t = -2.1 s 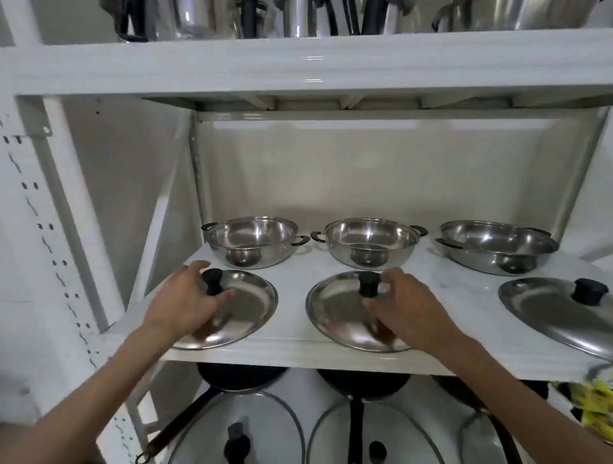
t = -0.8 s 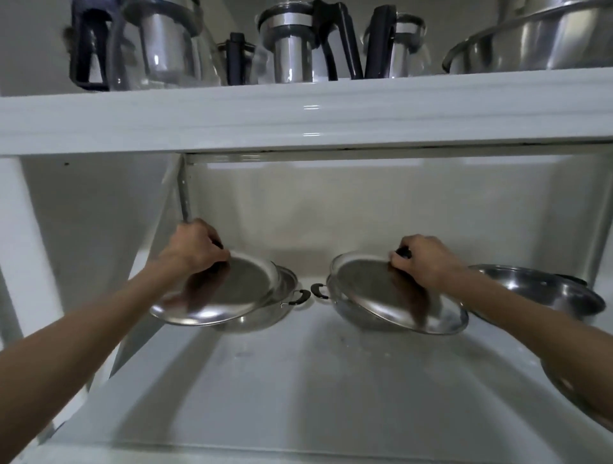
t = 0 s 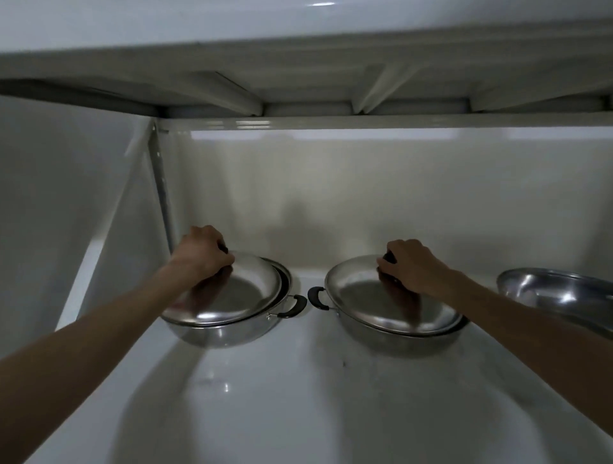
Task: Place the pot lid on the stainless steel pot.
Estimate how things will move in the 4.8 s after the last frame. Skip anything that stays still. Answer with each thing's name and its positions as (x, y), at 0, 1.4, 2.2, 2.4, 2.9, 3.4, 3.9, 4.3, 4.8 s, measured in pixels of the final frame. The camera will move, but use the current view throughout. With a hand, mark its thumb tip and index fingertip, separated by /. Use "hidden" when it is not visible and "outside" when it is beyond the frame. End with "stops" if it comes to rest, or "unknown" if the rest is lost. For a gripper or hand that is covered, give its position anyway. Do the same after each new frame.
stainless steel lid with black knob: (222, 289) (242, 281) stops
stainless steel two-handled pot: (565, 297) (565, 297) (565, 297) (578, 318) (565, 315) (595, 370) (596, 379) (600, 385) (599, 386)
left hand: (234, 258)/(225, 253) (249, 245)/(231, 228) (547, 320)/(536, 336) (535, 310)/(553, 332) (527, 319)/(547, 331) (515, 324)/(533, 341) (511, 326)/(533, 343) (516, 330)/(537, 346) (515, 332)/(537, 348)
right hand: (379, 260)/(398, 266) (401, 266)/(425, 256) outside outside outside outside outside outside outside

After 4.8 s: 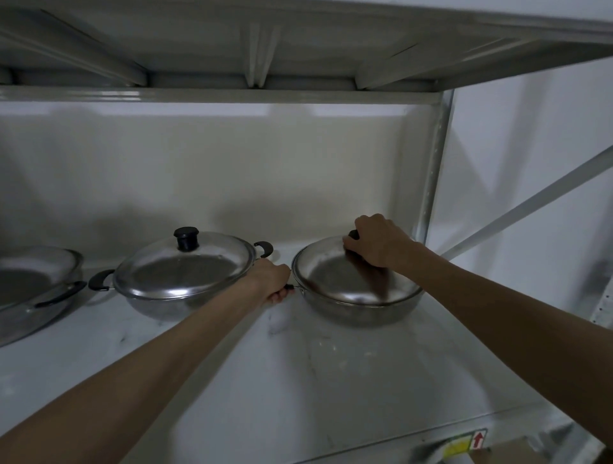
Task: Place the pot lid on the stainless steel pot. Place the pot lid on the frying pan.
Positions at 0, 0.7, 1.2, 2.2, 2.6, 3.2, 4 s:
stainless steel lid with black knob: (356, 271) (336, 329) hidden hidden hidden hidden hidden
stainless steel two-handled pot: (356, 308) (358, 284) (358, 284) (358, 284) hidden hidden hidden
glass lid with round knob: outside outside outside outside (384, 463) (372, 444) (372, 442)
black frying pan: hidden outside (346, 432) (352, 418) (363, 446) (372, 451) (375, 453)
left hand: (277, 279)/(285, 288) outside outside outside outside outside outside
right hand: (345, 235)/(363, 236) outside outside outside (375, 419)/(386, 418) (362, 410)/(372, 404) outside

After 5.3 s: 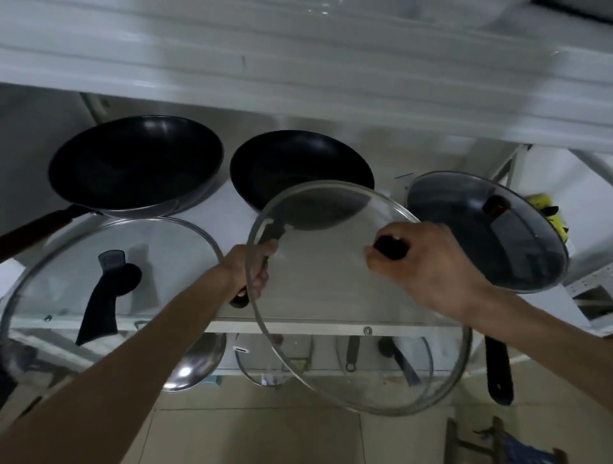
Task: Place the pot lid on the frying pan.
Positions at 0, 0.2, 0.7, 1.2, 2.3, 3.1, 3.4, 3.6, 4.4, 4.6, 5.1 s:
glass lid with round knob: (359, 297) (332, 223) (314, 195) (316, 201) (305, 199) stops
black frying pan: (302, 177) (300, 187) (312, 202) (313, 204) (308, 210) stops
glass lid with long black handle: (113, 301) (113, 301) (113, 301) (113, 301) (121, 304) (103, 318) (133, 238) (132, 191) (131, 184) (112, 183) (79, 207)
black wok with wooden handle: (136, 165) (136, 165) (136, 165) (136, 165) (145, 164) (124, 165) (108, 170) (108, 182) (88, 188) (72, 190) (85, 216)
left hand: (278, 243)/(264, 264) (305, 259)/(298, 286) (317, 278)/(321, 306) (319, 278)/(321, 310) (18, 227)/(0, 246) (48, 249)/(30, 274) (68, 268)/(46, 294) (67, 280)/(42, 307) (72, 287)/(72, 311) (66, 284)/(65, 319) (20, 412)/(54, 426)
right hand: (366, 250)/(384, 266) (339, 185)/(362, 201) (309, 167)/(321, 165) (309, 171)/(320, 174) (103, 280)/(98, 281) (127, 293)/(107, 284) (145, 184)/(135, 194) (130, 153)/(131, 159) (120, 143)/(130, 150) (121, 153)/(146, 155) (93, 420)/(78, 436)

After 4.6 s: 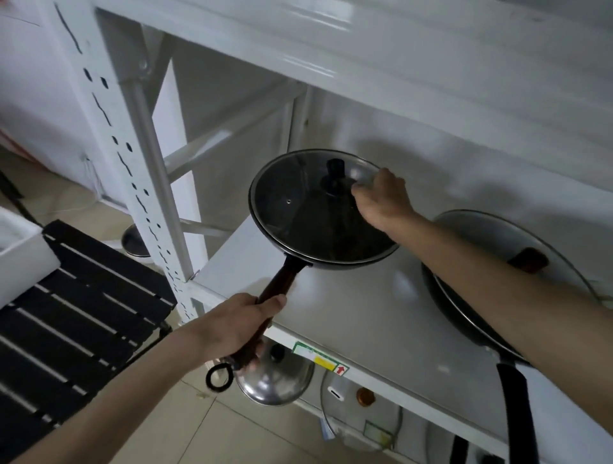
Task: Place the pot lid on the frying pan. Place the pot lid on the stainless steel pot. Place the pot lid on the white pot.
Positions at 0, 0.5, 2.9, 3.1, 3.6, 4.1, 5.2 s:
glass lid with long black handle: (326, 206) (347, 237) hidden hidden hidden hidden hidden
black wok with wooden handle: (325, 212) (347, 246) hidden hidden hidden hidden hidden
domed steel lid with black knob: (275, 373) (275, 373) (273, 328) (275, 316) (277, 319) (276, 322) (284, 331)
small glass lid with brown knob: (362, 409) (362, 409) (362, 409) (362, 409) (362, 409) (362, 409) (355, 423)
left hand: (290, 296)/(269, 325) (201, 393)/(213, 417) (239, 323)/(243, 326) (238, 331)/(243, 333) (242, 338)/(246, 336) (242, 338)/(247, 338) (364, 376)/(351, 359)
right hand: (355, 185)/(366, 189) (288, 454)/(270, 463) (277, 305)/(286, 309) (277, 292)/(282, 295) (275, 299)/(281, 296) (275, 300)/(283, 299) (355, 384)/(370, 380)

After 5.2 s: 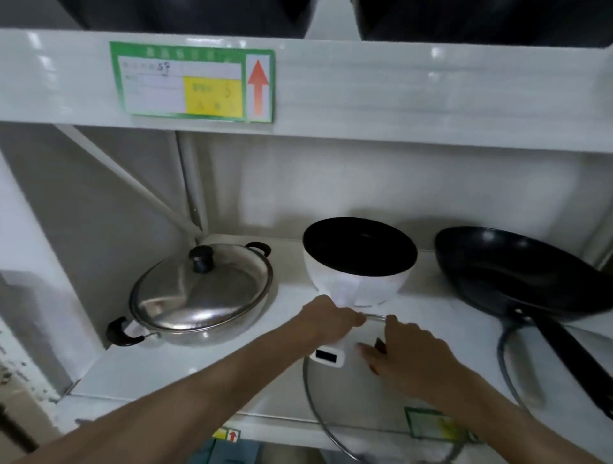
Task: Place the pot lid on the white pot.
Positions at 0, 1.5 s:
small glass lid with brown knob: (385, 390) (370, 262)
white pot with black interior: (359, 263) (370, 284)
left hand: (367, 309)/(339, 309) (391, 347)/(368, 345)
right hand: (359, 334)/(382, 324) (360, 234)/(373, 234)

